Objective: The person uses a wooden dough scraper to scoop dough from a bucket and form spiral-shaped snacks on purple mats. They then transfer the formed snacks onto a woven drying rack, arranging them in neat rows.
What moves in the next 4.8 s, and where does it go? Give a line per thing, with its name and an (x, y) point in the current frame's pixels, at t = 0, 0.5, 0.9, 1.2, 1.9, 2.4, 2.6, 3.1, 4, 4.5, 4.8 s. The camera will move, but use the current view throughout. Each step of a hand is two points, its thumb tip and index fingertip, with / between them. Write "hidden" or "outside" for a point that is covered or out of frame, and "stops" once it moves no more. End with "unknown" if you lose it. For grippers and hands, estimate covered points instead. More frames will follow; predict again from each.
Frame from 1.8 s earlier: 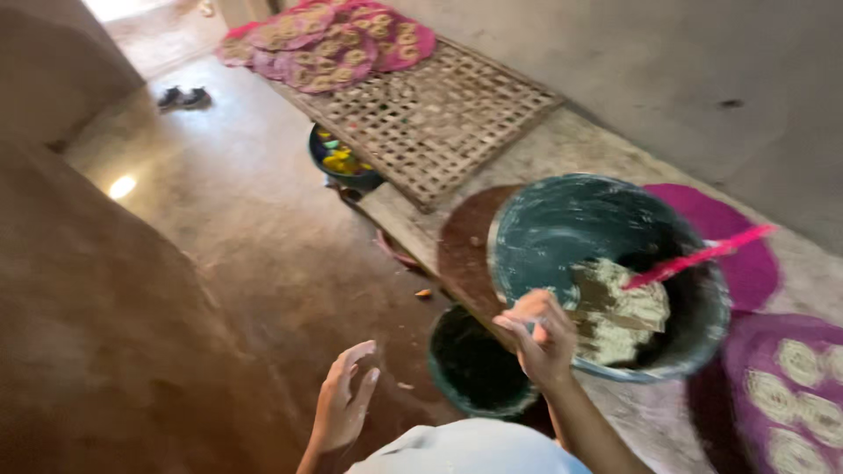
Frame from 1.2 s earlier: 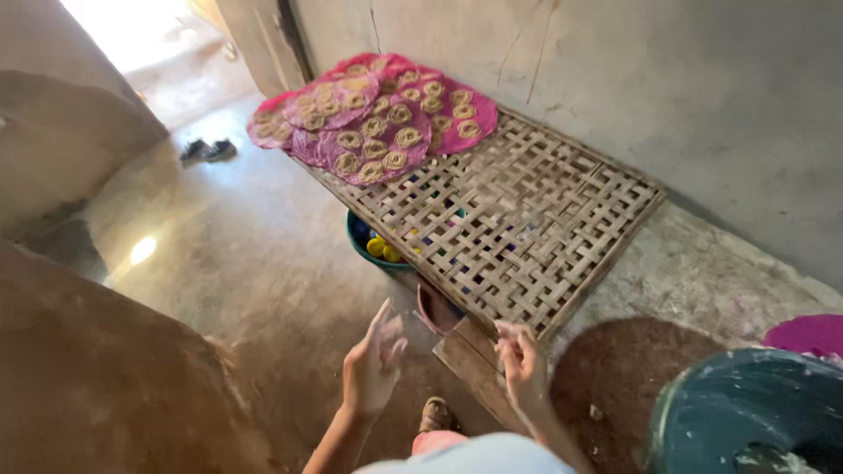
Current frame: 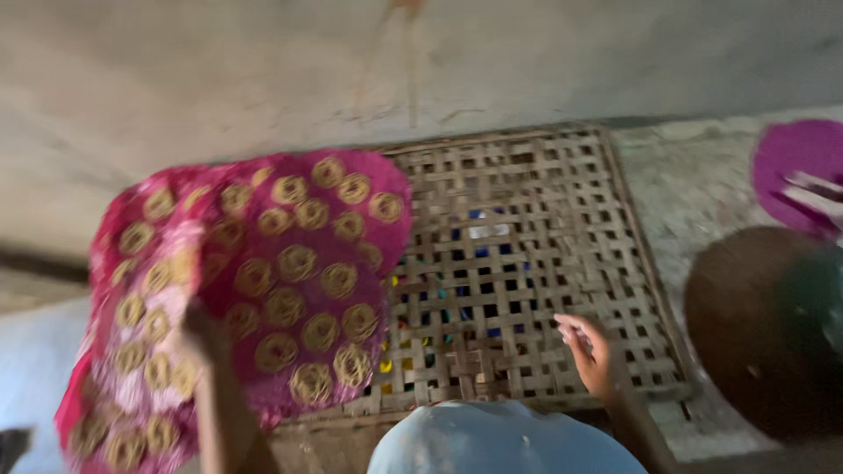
round pink-purple mat: (155, 316) (453, 244) (523, 255) stops
round pink-purple mat: hidden (433, 262) (518, 257) hidden hidden hidden hidden hidden hidden hidden hidden
spiral dough snack: hidden hidden (540, 213) (536, 214) (555, 196) (597, 154) (586, 141) (594, 142) stops
spiral dough snack: hidden (426, 220) (493, 210) (488, 215) (492, 220) (501, 221) (516, 214) (562, 191) (598, 165) stops
spiral dough snack: hidden hidden (555, 244) (557, 247) (563, 255) (563, 255) (563, 255) (563, 255) (571, 254) (595, 208) (589, 195)
spiral dough snack: hidden (449, 251) (507, 247) (508, 251) stops
spiral dough snack: hidden (498, 259) (563, 280) stops
spiral dough snack: hidden (432, 289) (497, 311) (499, 318) stops
spiral dough snack: hidden (411, 254) (466, 234) (466, 235) stops
left hand: (196, 298)/(194, 302) (500, 315)/(509, 280) (494, 249)/(493, 233) (479, 228)/(470, 210) (483, 221)/(478, 218) (500, 219)/(499, 219) (505, 212)/(506, 211) (548, 197)/(549, 191) (559, 256)/(556, 243) (520, 252)/(523, 230) (497, 257)/(492, 242)
right hand: (567, 330)/(559, 317) (617, 270)/(611, 258) (549, 236)/(549, 229) (524, 233)/(527, 227) (564, 187)/(559, 181) (590, 154)/(599, 134) (583, 137)/(592, 116) (571, 179)/(556, 189) (590, 233)/(588, 237) (602, 210)/(595, 202) (595, 197)/(602, 187)

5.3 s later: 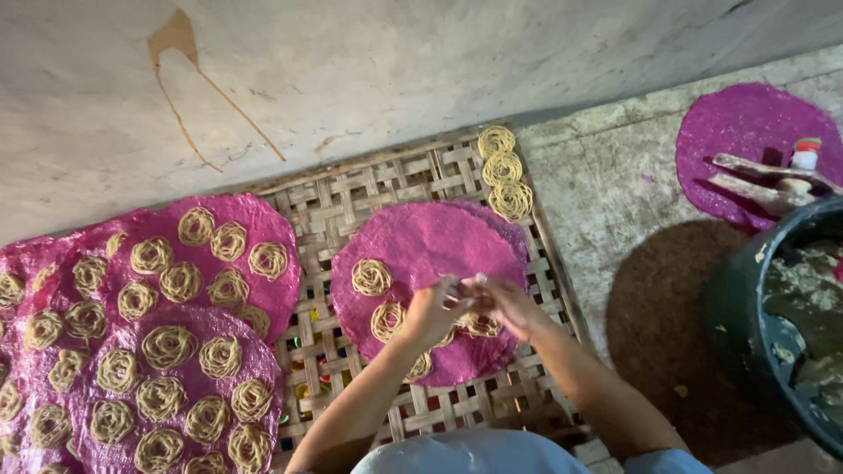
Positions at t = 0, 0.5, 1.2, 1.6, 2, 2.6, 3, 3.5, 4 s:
spiral dough snack: (461, 298) (523, 222) stops
spiral dough snack: (482, 320) (482, 320) (446, 289) (453, 278) (447, 284) (529, 253) (525, 254) (533, 256) (533, 256)
spiral dough snack: (441, 333) (441, 333) (441, 333) (441, 333) (441, 333) (419, 318) (419, 319) (427, 312) (537, 286)
left hand: (458, 293)/(460, 286) (373, 248)/(355, 228) (354, 284)/(349, 278) (415, 308)/(413, 290) (418, 313)/(413, 297) (419, 312)/(410, 290) (420, 312)/(418, 297) (449, 308)/(448, 304) (424, 351)/(430, 320)
right hand: (485, 273)/(474, 280) (525, 229)/(533, 204) (453, 312)/(454, 297) (465, 267)/(467, 267) (447, 289)/(447, 281) (540, 244)/(542, 231) (527, 217)/(533, 210) (518, 240)/(530, 232) (540, 279)/(540, 264)

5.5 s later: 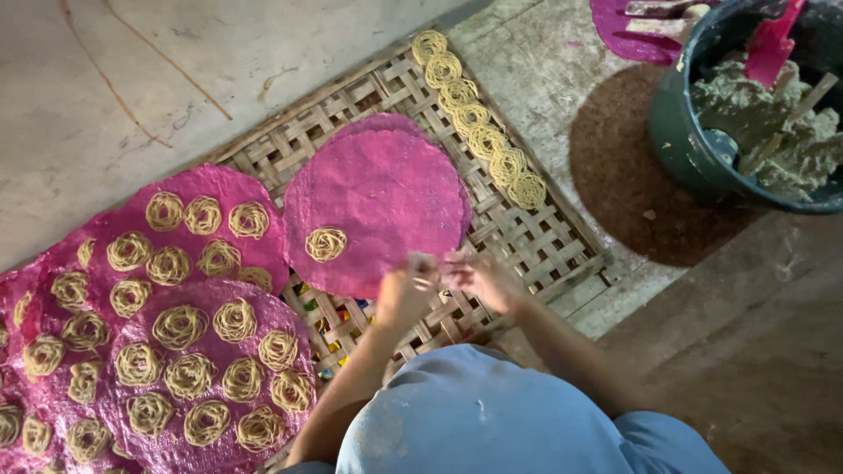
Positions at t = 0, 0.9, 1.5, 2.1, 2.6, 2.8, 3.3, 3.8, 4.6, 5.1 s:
round pink-purple mat: (375, 208) (375, 208) (375, 208) (378, 211) (365, 203) (375, 207) (283, 209) (254, 165) (560, 75) (561, 77)
spiral dough snack: (435, 274) (502, 237) (547, 212) stops
spiral dough snack: (325, 244) (320, 246) (556, 237) (564, 238) stops
spiral dough snack: hidden hidden hidden hidden hidden hidden (424, 165) (424, 165) (424, 165) (454, 196)
left hand: (428, 279)/(420, 275) (331, 232)/(331, 244) (434, 285)/(418, 245) (429, 270)/(423, 269) (376, 238)/(376, 238) (390, 240)/(391, 244) (201, 244)/(206, 236) (313, 207)/(319, 194) (411, 176)/(400, 161) (456, 206)/(443, 191)
right hand: (458, 255)/(444, 263) (535, 218)/(545, 189) (552, 232)/(553, 222) (476, 244)/(472, 231) (435, 237)/(443, 230) (430, 230)/(430, 225) (451, 234)/(452, 224) (398, 203)/(394, 166) (616, 77)/(621, 75) (465, 189)/(454, 185)

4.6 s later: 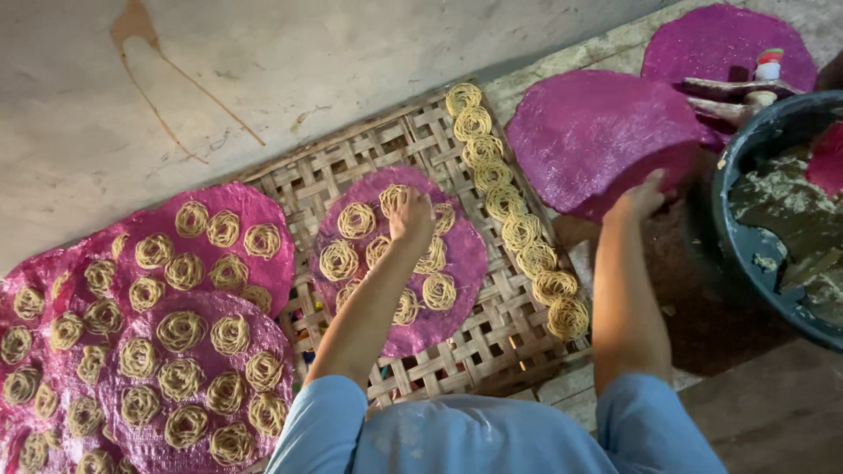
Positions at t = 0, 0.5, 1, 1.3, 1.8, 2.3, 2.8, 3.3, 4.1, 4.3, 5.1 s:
spiral dough snack: (441, 217) (466, 251) (606, 331) (589, 340) stops
spiral dough snack: (429, 254) (439, 266) (447, 277) (454, 272) (453, 271) (447, 234) (434, 113) stops
spiral dough snack: (396, 200) (396, 200) (396, 200) (396, 200) (396, 200) (396, 200) (396, 200) (404, 207) (453, 142) (441, 135) (445, 131)
spiral dough snack: (356, 220) (356, 220) (356, 220) (356, 220) (356, 220) (356, 220) (356, 220) (356, 220) (356, 220) (356, 220) (437, 186)
left hand: (433, 216)/(425, 200) (470, 258)/(460, 240) (457, 325)/(460, 296) (448, 303)/(447, 272) (444, 280)/(442, 267) (445, 264)/(440, 256) (403, 219)/(392, 195) (400, 212)/(396, 201) (375, 240)/(358, 218) (368, 237)/(349, 223) (393, 242)/(377, 223)
right hand: (661, 154)/(669, 151) (481, 243)/(471, 236) (616, 324)/(612, 313) (604, 333)/(607, 321) (476, 282)/(480, 272) (458, 237)/(453, 235) (434, 104)/(436, 96) (439, 103)/(439, 77) (456, 135)/(455, 131) (446, 132)/(444, 117) (440, 183)/(442, 190)

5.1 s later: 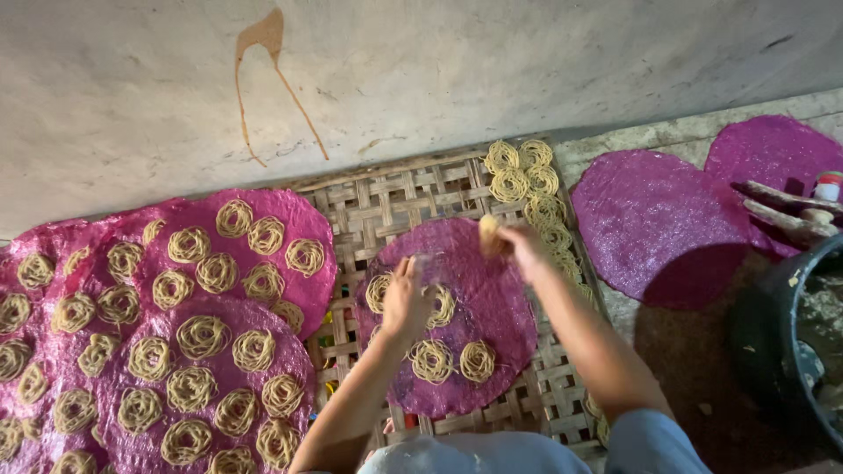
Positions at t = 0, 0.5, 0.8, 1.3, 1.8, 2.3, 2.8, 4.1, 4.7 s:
round pink-purple mat: (448, 316) (448, 316) (442, 314) (443, 323) (396, 304) (435, 351) stops
spiral dough snack: (491, 236) (510, 207) (519, 208) stops
spiral dough snack: (379, 294) (379, 294) (379, 294) (403, 313) (500, 262) (518, 236) stops
spiral dough snack: (437, 305) (437, 305) (437, 305) (437, 305) (437, 305) (437, 305) (398, 310) (534, 267) (534, 267)
spiral dough snack: (477, 361) (477, 361) (477, 361) (477, 361) (477, 361) (477, 361) (477, 361) (442, 338) (543, 307)
spiral dough snack: (432, 361) (432, 361) (432, 361) (429, 368) (398, 356) stops
left hand: (433, 280)/(420, 258) (389, 301)/(376, 282) (378, 295)/(367, 275) (390, 321)/(371, 299) (335, 299)/(309, 282) (385, 300)/(374, 275) (398, 312)/(393, 309) (443, 329)/(435, 319) (407, 361)/(410, 335)
right hand: (489, 230)/(488, 237) (515, 203)/(520, 183) (440, 268)/(440, 258) (411, 304)/(407, 305) (500, 258)/(496, 258) (525, 228)/(535, 207) (442, 289)/(415, 273) (498, 286)/(502, 276) (544, 295)/(541, 286)

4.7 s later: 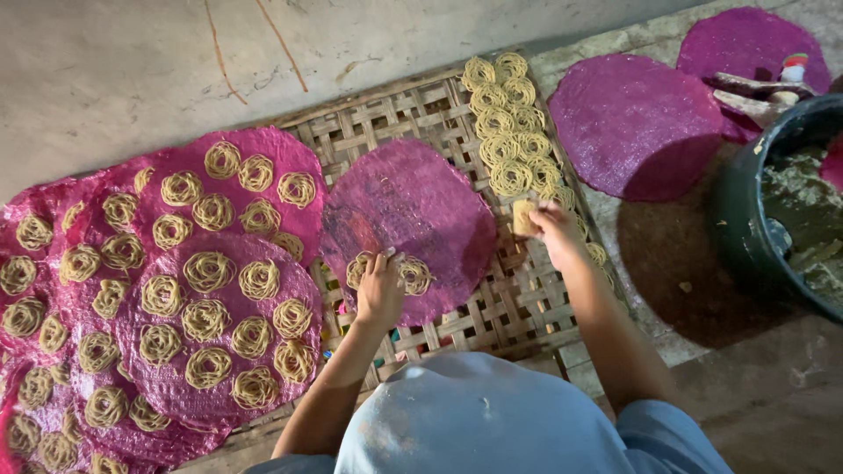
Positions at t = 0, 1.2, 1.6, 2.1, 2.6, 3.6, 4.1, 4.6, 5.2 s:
round pink-purple mat: (408, 232) (408, 232) (408, 232) (408, 232) (408, 232) (408, 232) (416, 264) (623, 94) (587, 125)
spiral dough snack: (361, 271) (496, 300) (530, 231) (531, 229) (536, 227) (536, 227) (536, 227) (536, 227) hidden
spiral dough snack: (411, 276) (411, 276) (411, 276) (411, 276) (436, 366) (547, 255) (545, 256) (545, 256) hidden
left hand: (401, 286)/(402, 262) (412, 300)/(407, 268) (404, 324)/(401, 293) (409, 319)/(403, 297) (429, 350)/(426, 333) (444, 329)/(446, 303) (418, 315)/(413, 290) (393, 315)/(377, 289) (258, 313)/(229, 298)
right hand: (526, 211)/(523, 203) (504, 294)/(499, 279) (540, 224)/(542, 204) (527, 234)/(536, 210) (457, 313)/(451, 299) (550, 247)/(564, 222) (479, 210)/(483, 209) (694, 131)/(695, 137) (484, 181)/(486, 164)

